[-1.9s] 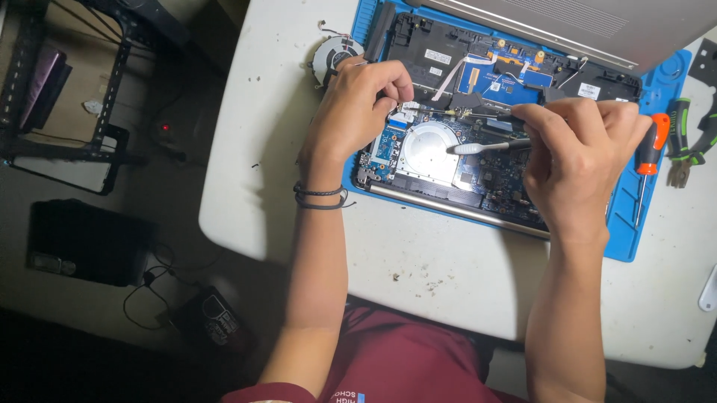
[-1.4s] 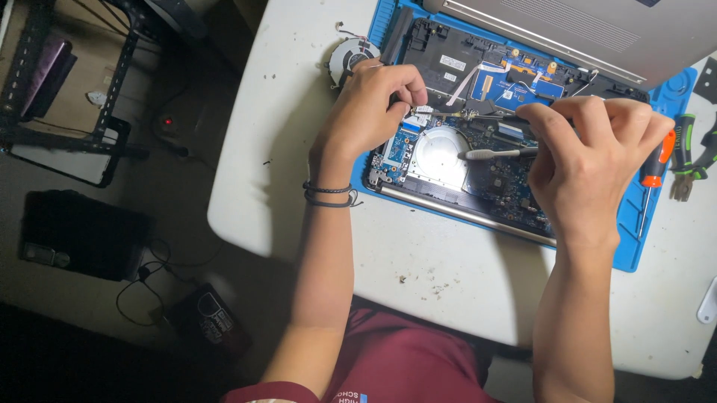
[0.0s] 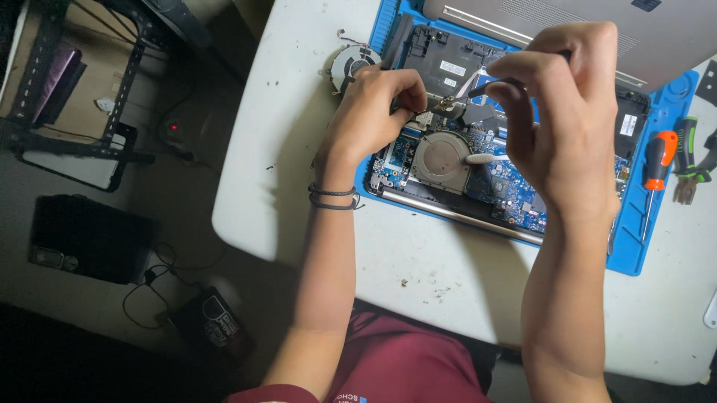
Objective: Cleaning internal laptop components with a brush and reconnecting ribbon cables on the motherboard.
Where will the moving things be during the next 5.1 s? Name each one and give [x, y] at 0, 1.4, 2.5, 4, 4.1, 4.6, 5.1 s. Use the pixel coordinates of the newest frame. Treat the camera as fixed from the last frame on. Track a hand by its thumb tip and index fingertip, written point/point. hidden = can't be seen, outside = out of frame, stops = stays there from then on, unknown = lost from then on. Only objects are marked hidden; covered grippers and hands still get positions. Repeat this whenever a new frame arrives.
black precision screwdriver with blue cap: [491, 87] [461, 85] [472, 75] [479, 68] [476, 76] [473, 69] [491, 69]
left hand: [404, 106]/[420, 109] [399, 107]/[419, 109] [390, 108]/[417, 109] stops
right hand: [501, 62]/[497, 63] [489, 83]/[455, 88] [496, 46]/[479, 36] [478, 48]/[481, 47] [484, 50]/[485, 51] [489, 56]/[477, 32] [489, 46]/[502, 46]

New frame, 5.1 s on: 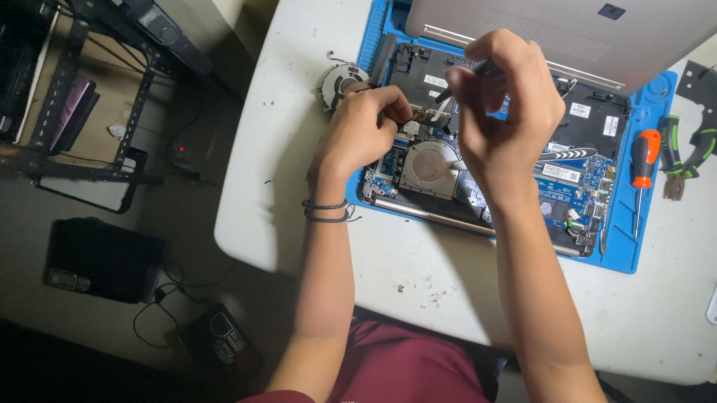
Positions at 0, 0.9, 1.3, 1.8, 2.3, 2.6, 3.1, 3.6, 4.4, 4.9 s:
black precision screwdriver with blue cap: [462, 81] [475, 80] [558, 85] [587, 128] [584, 133] [578, 133] [576, 125] [584, 134] [564, 143] [547, 139]
left hand: [381, 121]/[406, 121] [375, 122]/[407, 123] [381, 113]/[409, 114] [420, 111]/[454, 114] [395, 90]/[420, 87] [384, 109]/[406, 110] [395, 117]/[414, 118] [397, 118]/[416, 120] [394, 120]/[412, 123] [393, 118]/[410, 124]
right hand: [459, 60]/[468, 60] [484, 69]/[489, 59] [600, 61]/[622, 58] [649, 115]/[661, 118] [636, 122]/[652, 124] [627, 122]/[643, 125] [620, 120]/[636, 124] [631, 129]/[647, 126] [578, 145]/[576, 141] [561, 140]/[564, 138]

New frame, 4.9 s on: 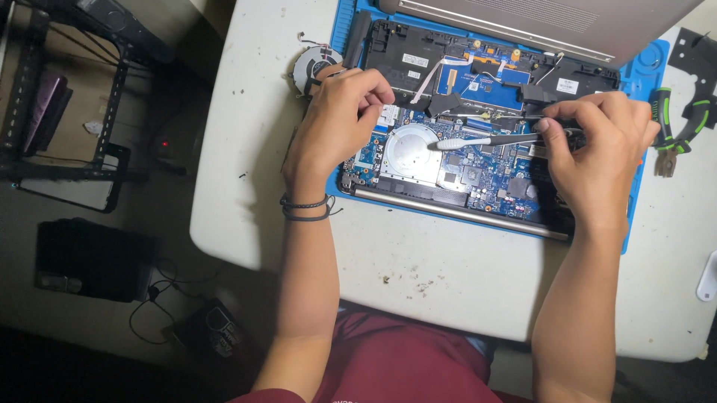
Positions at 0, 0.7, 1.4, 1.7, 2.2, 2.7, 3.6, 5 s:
left hand: [367, 102]/[385, 108] [363, 102]/[376, 105] [356, 103]/[374, 103] [354, 105]/[375, 102] [353, 105]/[373, 104] [351, 106]/[373, 105] [355, 104]/[372, 97] [362, 101]/[374, 96]
right hand: [545, 119]/[548, 116] [412, 128]/[404, 120] [409, 122]/[391, 110] [412, 126]/[389, 110] [415, 127]/[387, 107] [415, 123]/[386, 101] [407, 122]/[389, 109] [417, 139]/[387, 108]

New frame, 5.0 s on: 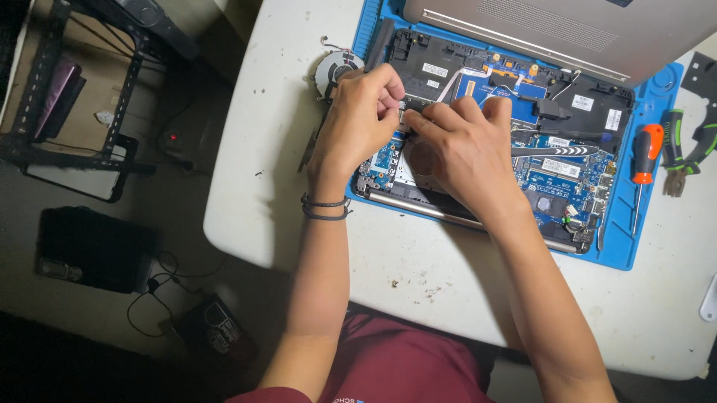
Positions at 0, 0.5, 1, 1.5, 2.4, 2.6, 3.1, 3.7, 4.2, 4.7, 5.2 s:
right hand: [433, 146]/[407, 114] [427, 125]/[404, 108] [427, 123]/[403, 110] [451, 137]/[408, 114] [450, 129]/[408, 114] [450, 130]/[409, 111] [443, 125]/[410, 117] [441, 124]/[413, 114] [445, 122]/[412, 113] [438, 117]/[410, 114] [421, 118]/[409, 117]

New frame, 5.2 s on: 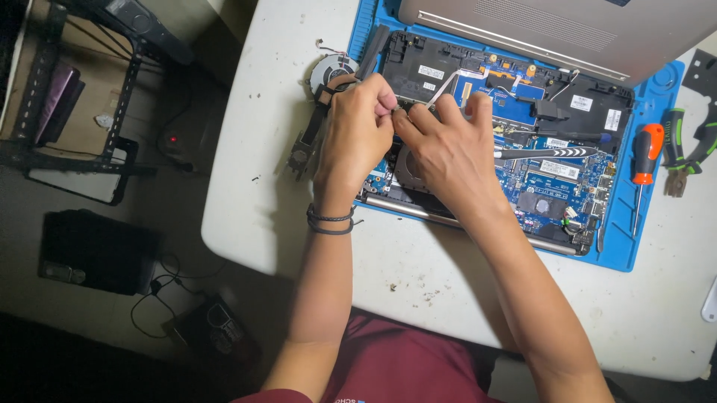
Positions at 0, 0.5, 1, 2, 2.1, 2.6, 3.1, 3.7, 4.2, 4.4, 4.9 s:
white and gray toothbrush: [523, 153] [523, 153] [523, 153] [523, 153] [523, 153] [523, 153] [523, 153] [508, 156] [544, 144] [550, 144] [582, 129]
left hand: [383, 113]/[392, 109] [379, 112]/[386, 110] [372, 114]/[383, 112] [373, 117]/[385, 111] [375, 116]/[384, 112] [379, 113]/[386, 110] [388, 107]/[392, 110] [383, 109]/[394, 110] [478, 123]/[477, 113] [492, 134]/[495, 131] [450, 108]/[470, 104]
right hand: [417, 121]/[405, 121] [411, 112]/[410, 119] [409, 118]/[411, 115] [404, 119]/[408, 115] [404, 118]/[410, 113] [410, 113]/[415, 115] [467, 133]/[461, 135] [479, 163]/[479, 158] [503, 136]/[495, 128] [507, 134]/[500, 132] [561, 131]/[560, 135]

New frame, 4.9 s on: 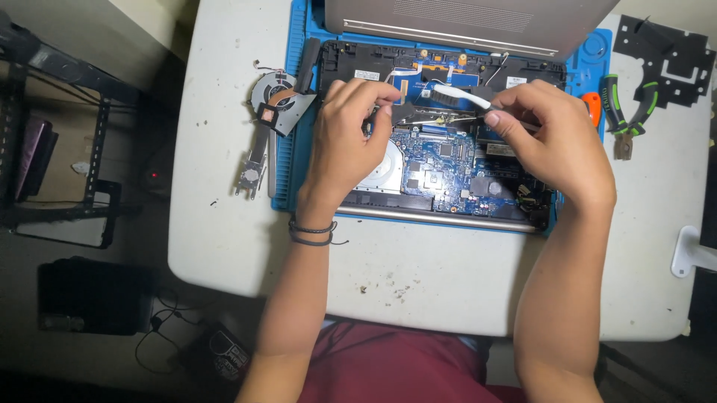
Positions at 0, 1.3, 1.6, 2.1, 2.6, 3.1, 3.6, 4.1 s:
white and gray toothbrush: [500, 110] [475, 147] [475, 147] [476, 145] [493, 133] [489, 94] [484, 100] [472, 101]
small black laptop speaker: [403, 113] [395, 105] [420, 106] [409, 100] [401, 93] [411, 99] [409, 98] [405, 100]
left hand: [380, 108]/[398, 101] [377, 99]/[394, 94] [401, 103]/[418, 93] [405, 106]/[408, 92] [400, 104]/[398, 83] [405, 109]/[407, 84] stops
right hand: [492, 114]/[494, 118] [444, 112]/[444, 85] [429, 97]/[435, 98] [456, 139]/[479, 122] [477, 135]/[478, 135] [483, 97]/[469, 98] [483, 109]/[468, 96] [479, 108]/[467, 97]

